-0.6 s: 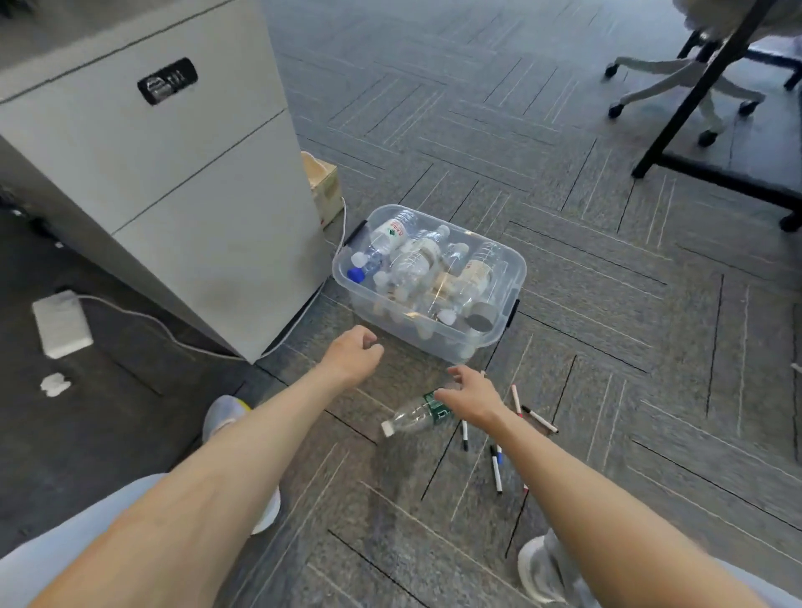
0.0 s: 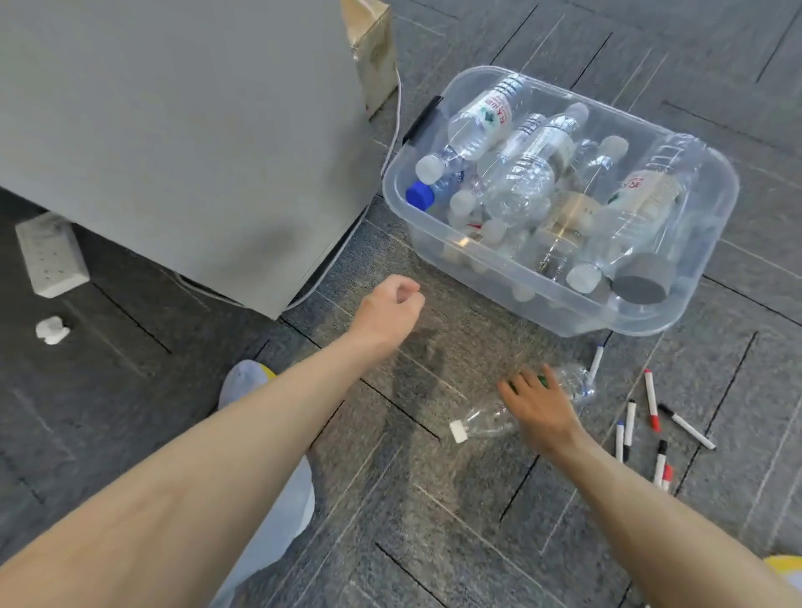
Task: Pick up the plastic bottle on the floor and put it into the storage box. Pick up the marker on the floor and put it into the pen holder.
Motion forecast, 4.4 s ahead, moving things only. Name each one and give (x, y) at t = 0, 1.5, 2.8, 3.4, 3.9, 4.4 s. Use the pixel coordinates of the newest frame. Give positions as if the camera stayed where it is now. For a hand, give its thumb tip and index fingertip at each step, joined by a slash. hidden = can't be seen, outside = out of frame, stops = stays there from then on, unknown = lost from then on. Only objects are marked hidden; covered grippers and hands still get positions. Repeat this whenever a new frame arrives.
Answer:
clear plastic bottle with green label: (524, 404) (607, 148) stops
bunch of blue and black capped markers: (619, 426) (619, 426) (619, 426) (618, 431) (634, 435) (654, 440)
bunch of red and black capped markers: (668, 436) (668, 436) (668, 436) (667, 468) (712, 474) (652, 465)
left hand: (417, 290)/(418, 283) (620, 136)/(582, 170) (573, 428)/(558, 425) (585, 426)/(562, 431) (620, 428)/(591, 418) (642, 437)/(625, 429)
right hand: (532, 410)/(502, 374) outside (633, 487)/(640, 490) (681, 479)/(678, 493) (739, 489)/(757, 516) (661, 484)/(667, 494)

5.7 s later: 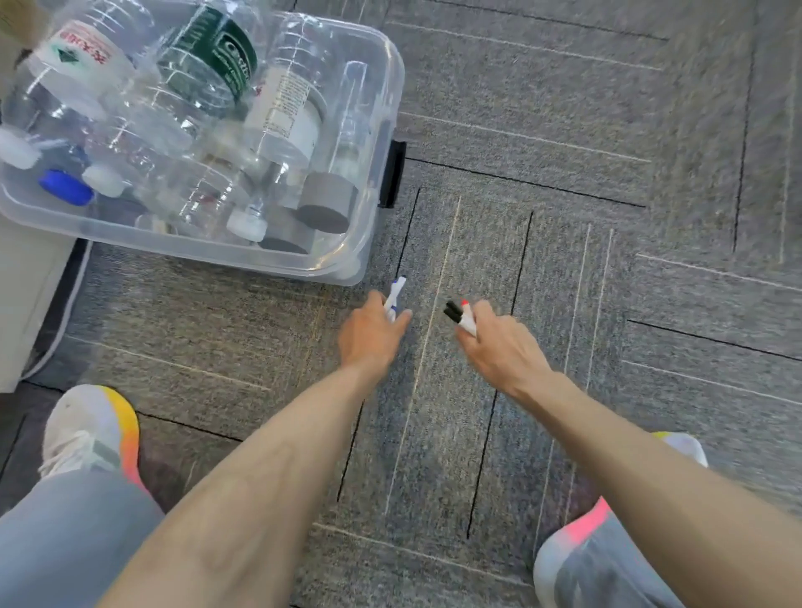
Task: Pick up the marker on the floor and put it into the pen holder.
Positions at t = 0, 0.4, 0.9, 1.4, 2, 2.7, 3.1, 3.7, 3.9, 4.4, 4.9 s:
bunch of blue and black capped markers: (391, 303) (414, 294) (417, 258) hidden hidden hidden hidden hidden hidden hidden hidden
bunch of red and black capped markers: (466, 321) (490, 331) (482, 329) hidden hidden hidden hidden hidden hidden hidden hidden
left hand: (406, 307)/(385, 313) (420, 299)/(406, 314) (431, 268)/(425, 296) unknown
right hand: (456, 322)/(471, 326) (490, 337)/(503, 327) (476, 336)/(489, 337) unknown

